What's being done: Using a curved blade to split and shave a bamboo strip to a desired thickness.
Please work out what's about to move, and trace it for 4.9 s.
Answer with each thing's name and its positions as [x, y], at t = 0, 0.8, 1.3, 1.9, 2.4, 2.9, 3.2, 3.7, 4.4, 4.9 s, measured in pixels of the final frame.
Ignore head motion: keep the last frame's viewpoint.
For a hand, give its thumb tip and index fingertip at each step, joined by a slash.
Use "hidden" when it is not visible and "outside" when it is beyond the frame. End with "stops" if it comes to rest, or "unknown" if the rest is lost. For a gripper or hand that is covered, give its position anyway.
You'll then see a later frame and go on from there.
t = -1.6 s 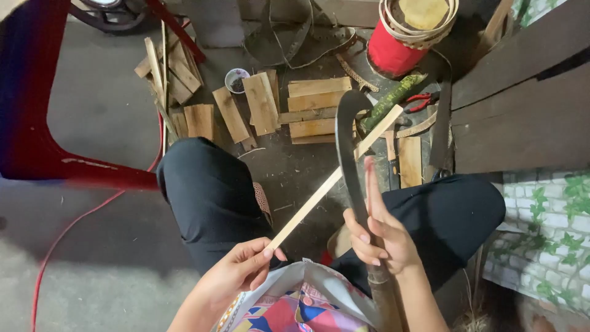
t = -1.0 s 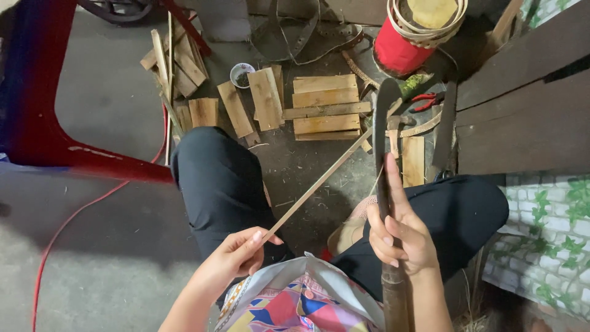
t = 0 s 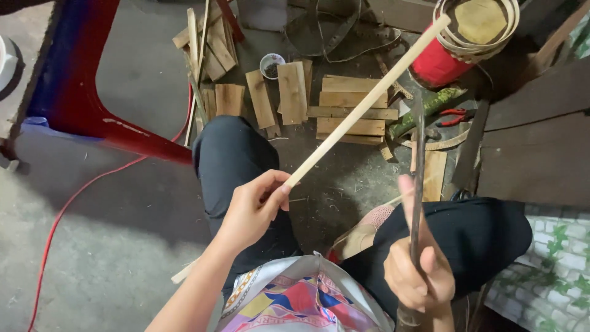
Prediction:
long pale bamboo strip: [318, 155] [322, 182] [353, 198] [392, 184] [372, 196] [343, 195] [268, 204] [331, 196] [301, 215] [334, 190]
curved billhook knife: [418, 203] [371, 210] [324, 218] [331, 213] [313, 224] [301, 223] [422, 194] [299, 227] [373, 182] [322, 217]
left hand: [287, 187]/[296, 187] [309, 199]/[314, 200] [313, 215]/[313, 222] [321, 211]/[318, 224] [306, 222]/[307, 234] [286, 225]/[271, 238] [250, 219]/[253, 232] [278, 221]/[283, 236] [252, 246]/[265, 253] [302, 212]/[307, 222]
right hand: [430, 251]/[401, 183] [385, 234]/[363, 189] [340, 246]/[327, 202] [346, 243]/[334, 199] [332, 255]/[325, 206] [313, 252]/[313, 204] [417, 228]/[420, 193] [315, 258]/[310, 212] [390, 203]/[381, 224] [336, 252]/[333, 205]

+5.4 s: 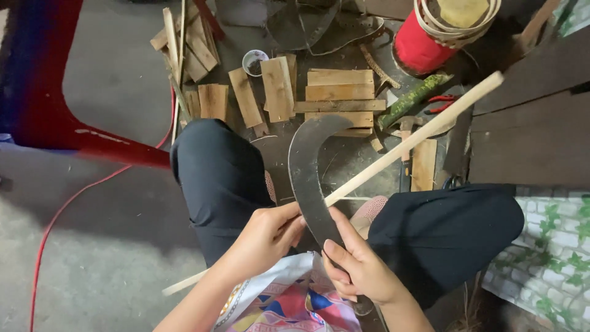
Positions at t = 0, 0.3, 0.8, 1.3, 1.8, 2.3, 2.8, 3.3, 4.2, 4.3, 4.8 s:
long pale bamboo strip: [334, 196] [339, 198] [272, 208] [323, 189] [335, 198] [274, 222] [315, 200] [338, 193] [321, 213] [321, 220] [314, 216]
curved billhook knife: [316, 214] [299, 224] [409, 200] [295, 223] [278, 234] [422, 198] [284, 230] [313, 213] [281, 232] [278, 237] [287, 231]
left hand: [306, 217]/[299, 234] [292, 222]/[290, 237] [246, 229]/[256, 239] [292, 216]/[293, 228] [287, 234]/[303, 228] [252, 238]/[271, 239] [286, 226]/[306, 228] [290, 223]/[296, 235] [268, 242]/[258, 266] [263, 247]/[263, 262] [261, 245]/[276, 249]
right hand: [329, 245]/[326, 207] [317, 260]/[315, 217] [407, 223]/[409, 186] [311, 252]/[293, 236] [301, 265]/[287, 274] [423, 213]/[402, 216] [307, 262]/[289, 246] [331, 245]/[324, 204] [301, 264]/[299, 211] [300, 269]/[294, 217] [306, 266]/[300, 213]

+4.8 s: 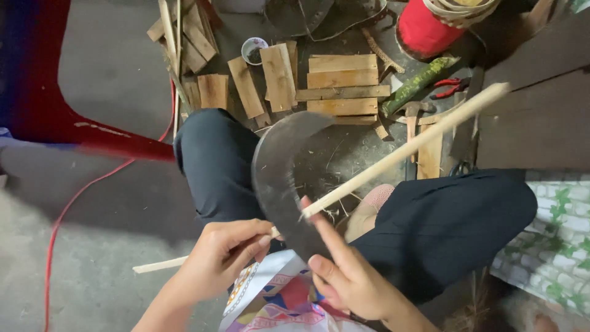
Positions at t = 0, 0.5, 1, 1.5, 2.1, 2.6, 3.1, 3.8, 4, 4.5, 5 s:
long pale bamboo strip: [318, 206] [322, 201] [308, 204] [324, 195] [358, 186] [328, 183] [369, 182] [369, 187] [345, 187] [332, 184] [311, 197]
curved billhook knife: [290, 221] [284, 210] [327, 199] [340, 195] [290, 219] [312, 218] [319, 213] [285, 226] [296, 215] [321, 196] [333, 192]
left hand: [264, 236]/[280, 239] [270, 230]/[278, 240] [276, 222]/[292, 230] [292, 216]/[304, 226] [286, 231]/[268, 248] [284, 213]/[294, 220] [292, 225]/[300, 241] [279, 236]/[280, 245] [277, 230]/[283, 245] [269, 233]/[276, 248] [269, 230]/[269, 249]
right hand: [311, 257]/[304, 203] [308, 265]/[303, 205] [345, 236]/[341, 193] [355, 227]/[350, 184] [317, 258]/[310, 206] [337, 261]/[328, 212] [337, 245]/[330, 195] [313, 266]/[306, 215] [322, 255]/[318, 208] [339, 239]/[342, 195] [341, 220]/[341, 177]

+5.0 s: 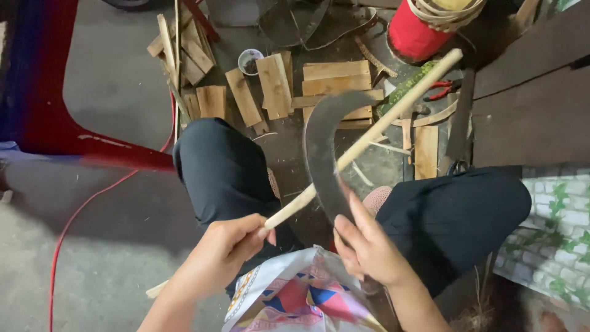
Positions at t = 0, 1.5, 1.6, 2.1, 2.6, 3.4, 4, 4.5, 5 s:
long pale bamboo strip: [306, 197] [351, 172] [337, 178] [337, 186] [298, 182] [327, 191] [286, 208] [323, 207] [333, 209]
curved billhook knife: [328, 192] [338, 194] [325, 199] [284, 219] [342, 198] [299, 213] [359, 186] [297, 215] [282, 229]
left hand: [266, 230]/[267, 249] [311, 199]/[318, 213] [308, 195]/[299, 213] [278, 222]/[278, 237] [274, 204]/[289, 203] [293, 213]/[284, 228] [273, 218]/[284, 229] [291, 227]/[288, 242] [285, 244]/[287, 256]
right hand: [336, 219]/[335, 178] [344, 223]/[341, 184] [334, 231]/[328, 192] [306, 247]/[294, 215] [358, 237]/[352, 199] [318, 244]/[309, 207] [368, 221]/[366, 184] [315, 245]/[314, 194] [306, 262]/[301, 210]

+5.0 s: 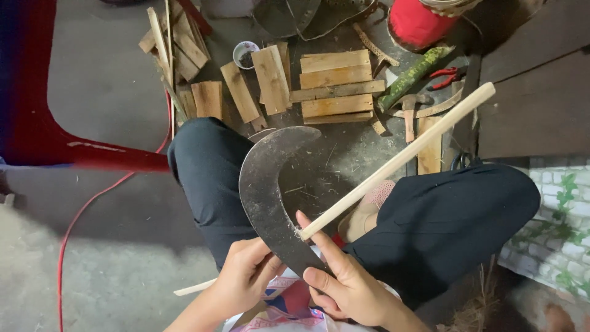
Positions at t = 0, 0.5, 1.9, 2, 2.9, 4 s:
long pale bamboo strip: [332, 213] [293, 184] [315, 190] [312, 193] [304, 207] [303, 209]
curved billhook knife: [278, 235] [401, 190] [287, 216] [289, 211] [288, 219] [277, 224]
left hand: [282, 251]/[285, 262] [276, 212]/[285, 213] [280, 224]/[293, 237] [287, 215]/[289, 229] [277, 236]/[273, 251] [271, 237]/[272, 251]
right hand: [304, 271]/[299, 214] [402, 236]/[398, 202] [295, 251]/[307, 191] [299, 246]/[314, 193] [299, 254]/[316, 200] [296, 266]/[307, 215]

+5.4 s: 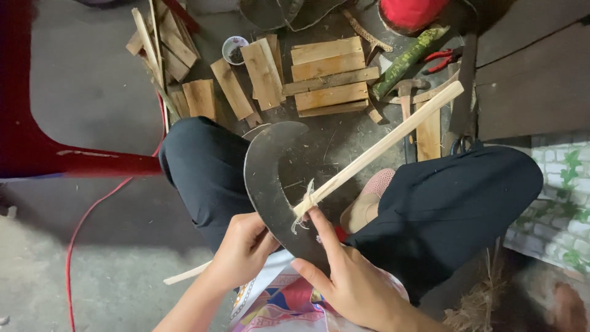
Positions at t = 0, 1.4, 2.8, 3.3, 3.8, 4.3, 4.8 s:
long pale bamboo strip: [318, 196] [301, 217] [316, 176] [321, 176] [297, 173] [320, 171] [343, 140]
curved billhook knife: [281, 221] [279, 222] [330, 178] [360, 164] [311, 183] [286, 205] [301, 203]
left hand: [279, 225]/[279, 240] [271, 243]/[257, 263] [288, 208]/[291, 172] [282, 205]/[282, 221] [275, 198]/[282, 203] [276, 207]/[272, 224] [276, 216]/[283, 225]
right hand: [297, 263]/[309, 208] [298, 267]/[311, 211] [335, 202]/[330, 154] [360, 182]/[359, 137] [325, 214]/[322, 167] [297, 238]/[303, 189] [309, 235]/[311, 185]

